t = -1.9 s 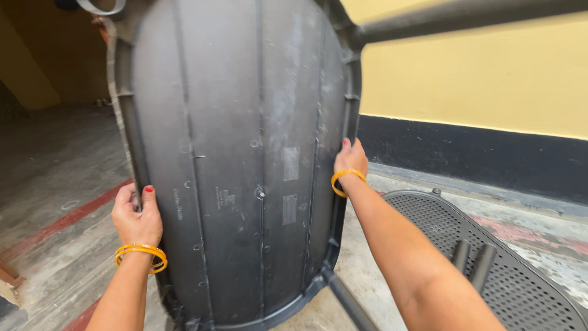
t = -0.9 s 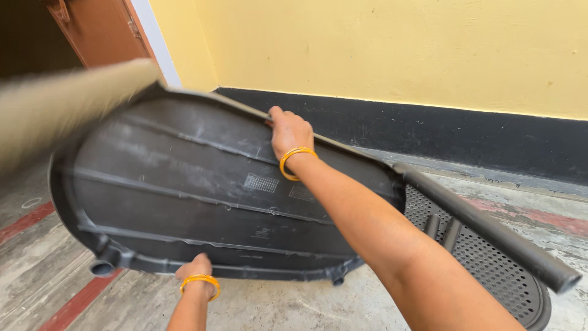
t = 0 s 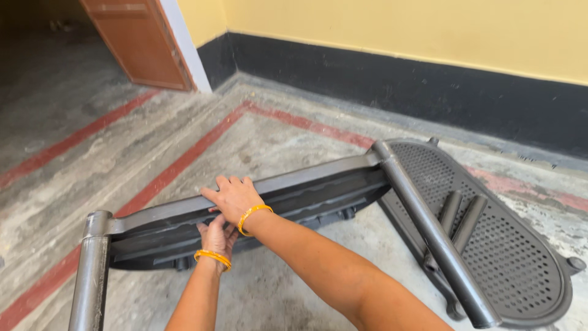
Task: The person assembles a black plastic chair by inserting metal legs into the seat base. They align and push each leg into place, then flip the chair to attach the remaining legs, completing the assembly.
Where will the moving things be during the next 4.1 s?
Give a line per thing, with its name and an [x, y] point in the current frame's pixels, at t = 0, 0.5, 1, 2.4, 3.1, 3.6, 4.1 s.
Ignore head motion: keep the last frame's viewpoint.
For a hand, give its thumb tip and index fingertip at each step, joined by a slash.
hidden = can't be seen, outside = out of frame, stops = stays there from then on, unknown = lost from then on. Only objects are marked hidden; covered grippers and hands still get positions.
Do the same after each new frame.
black plastic oval seat base: [253, 207] [245, 224] [249, 228] [237, 244] [242, 260] [241, 260] [269, 270]
long dark grey tubular leg: [436, 234] [440, 244] [416, 222] [403, 203] [413, 212] [419, 210] [387, 215]
left hand: [227, 213]/[199, 224] [224, 223]/[214, 219] [257, 200]/[237, 181] [335, 182]/[327, 160] [344, 174]/[339, 170] [346, 174]/[342, 171] [281, 186]/[277, 184]
right hand: [215, 206]/[205, 190] [220, 210]/[203, 187] [333, 199]/[346, 159] [360, 189]/[374, 175] [379, 200]/[388, 182] [383, 195]/[391, 178] [327, 203]/[325, 181]

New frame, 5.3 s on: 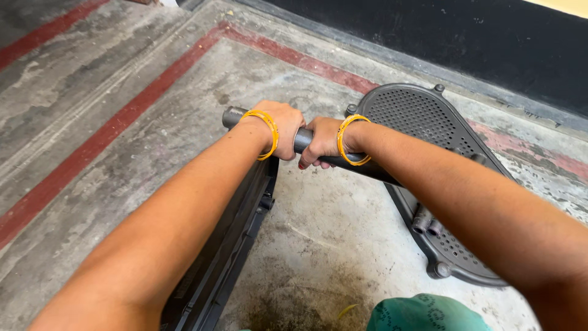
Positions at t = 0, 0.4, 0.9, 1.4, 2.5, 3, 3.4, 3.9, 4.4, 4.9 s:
long dark grey tubular leg: [340, 156] [331, 143] [347, 165] [348, 164] [339, 169] [343, 157] [352, 161] [336, 155] [360, 167] [346, 173]
left hand: [283, 155]/[293, 142] [293, 136]/[302, 125] [296, 156]/[300, 141] [301, 166]/[309, 150] [295, 175]/[300, 161] [312, 151]/[321, 135] [307, 150]/[312, 140] [297, 162]/[307, 141] [323, 138]/[323, 138] [300, 176]/[303, 159]
right hand: [302, 168]/[307, 159] [314, 158]/[319, 142] [314, 173]/[314, 159] [317, 172]/[323, 171] [316, 176]/[315, 181] [322, 176]/[329, 166] [324, 173]/[329, 157] [312, 174]/[317, 167] [332, 169]/[338, 155] [317, 181]/[319, 183]

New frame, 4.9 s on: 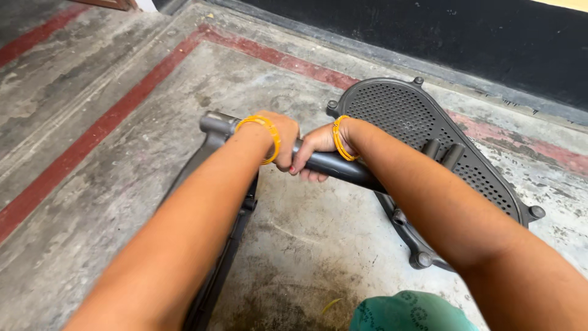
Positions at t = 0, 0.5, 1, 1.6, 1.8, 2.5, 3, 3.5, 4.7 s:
long dark grey tubular leg: [322, 161] [322, 159] [337, 152] [319, 152] [324, 157] [323, 153] [325, 155] [339, 158] [337, 169]
left hand: [279, 166]/[282, 150] [284, 159]/[294, 141] [293, 140]/[295, 130] [280, 157]/[290, 143] [283, 154]/[294, 140] [280, 161]/[280, 143] [282, 157]/[290, 139] [298, 135]/[297, 132] [299, 141]/[301, 139]
right hand: [294, 170]/[297, 171] [296, 173]/[298, 163] [308, 163]/[313, 149] [294, 172]/[299, 165] [297, 172]/[303, 162] [294, 170]/[296, 164] [297, 168]/[300, 160] [310, 164]/[316, 143] [311, 174]/[317, 151]

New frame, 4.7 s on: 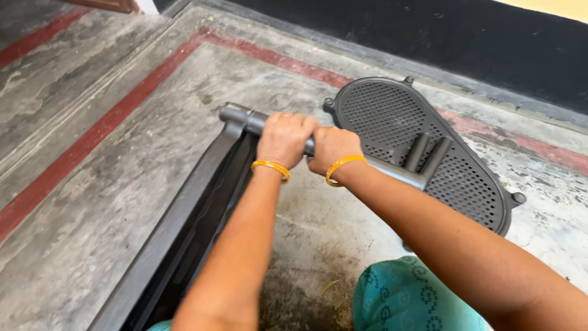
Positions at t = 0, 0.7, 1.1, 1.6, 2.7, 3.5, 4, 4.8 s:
long dark grey tubular leg: [335, 154] [319, 140] [327, 146] [323, 140] [330, 143] [323, 142] [328, 146] [326, 147]
left hand: [302, 129]/[304, 127] [307, 160]/[310, 142] [316, 154]/[325, 146] [318, 137]/[323, 130] [307, 130]/[308, 127] [281, 146]/[290, 133] [296, 119]/[296, 121] [285, 153]/[288, 140]
right hand: [312, 159]/[317, 139] [336, 158]/[341, 139] [344, 161]/[341, 146] [344, 148]/[343, 136] [321, 151]/[324, 140] [298, 160]/[303, 153] [311, 145]/[311, 132] [298, 163]/[302, 157]

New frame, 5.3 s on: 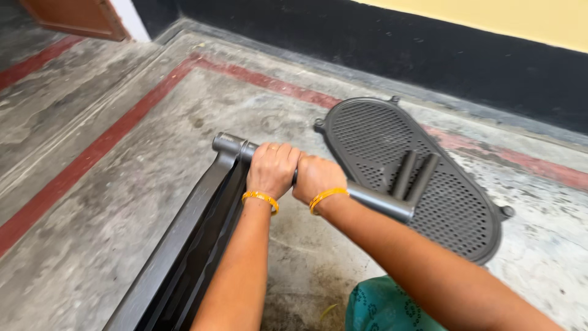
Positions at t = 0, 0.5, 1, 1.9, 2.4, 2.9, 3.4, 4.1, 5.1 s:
black plastic oval seat base: [188, 253] [188, 253] [188, 253] [188, 253] [188, 253] [188, 253] [188, 253] [188, 253] [196, 233]
long dark grey tubular leg: [326, 181] [312, 177] [318, 174] [318, 175] [315, 170] [317, 158] [318, 175] [316, 169] [325, 170]
left hand: [293, 155]/[293, 156] [285, 184]/[290, 166] [294, 187]/[302, 156] [278, 180]/[285, 162] [283, 163]/[288, 156] [281, 165]/[283, 148] [279, 181]/[289, 166] [283, 161]/[293, 142] [222, 166]/[214, 151]
right hand: [300, 178]/[303, 167] [296, 194]/[298, 192] [302, 194]/[303, 188] [297, 191]/[295, 186] [300, 187]/[301, 169] [296, 177]/[296, 163] [295, 191]/[299, 184] [299, 177]/[302, 158] [256, 168]/[268, 164]

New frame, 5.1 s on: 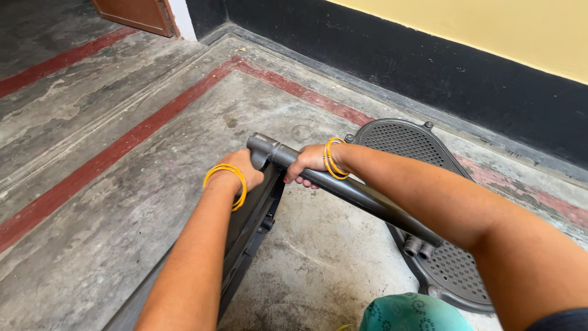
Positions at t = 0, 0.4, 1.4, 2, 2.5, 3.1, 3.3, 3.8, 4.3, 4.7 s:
black plastic oval seat base: [234, 244] [223, 265] [227, 236] stops
long dark grey tubular leg: [354, 193] [347, 186] [340, 179] [348, 185] [345, 183] [351, 182] [345, 183] stops
left hand: [253, 177]/[247, 162] [253, 175]/[248, 164] [313, 183]/[322, 168] [337, 201]/[339, 192] [339, 193]/[352, 182] [345, 183]/[351, 176] [357, 207]/[362, 188] [365, 204]/[382, 190] [366, 198]/[381, 188] [307, 189]/[326, 142]
right hand: [287, 183]/[298, 180] [298, 174]/[299, 160] [356, 200]/[374, 179] [427, 191]/[419, 198] [426, 192]/[426, 185] [443, 180]/[433, 189] [437, 182]/[435, 189] [443, 178]/[440, 190] [440, 185]/[439, 190] [420, 178]/[419, 190]

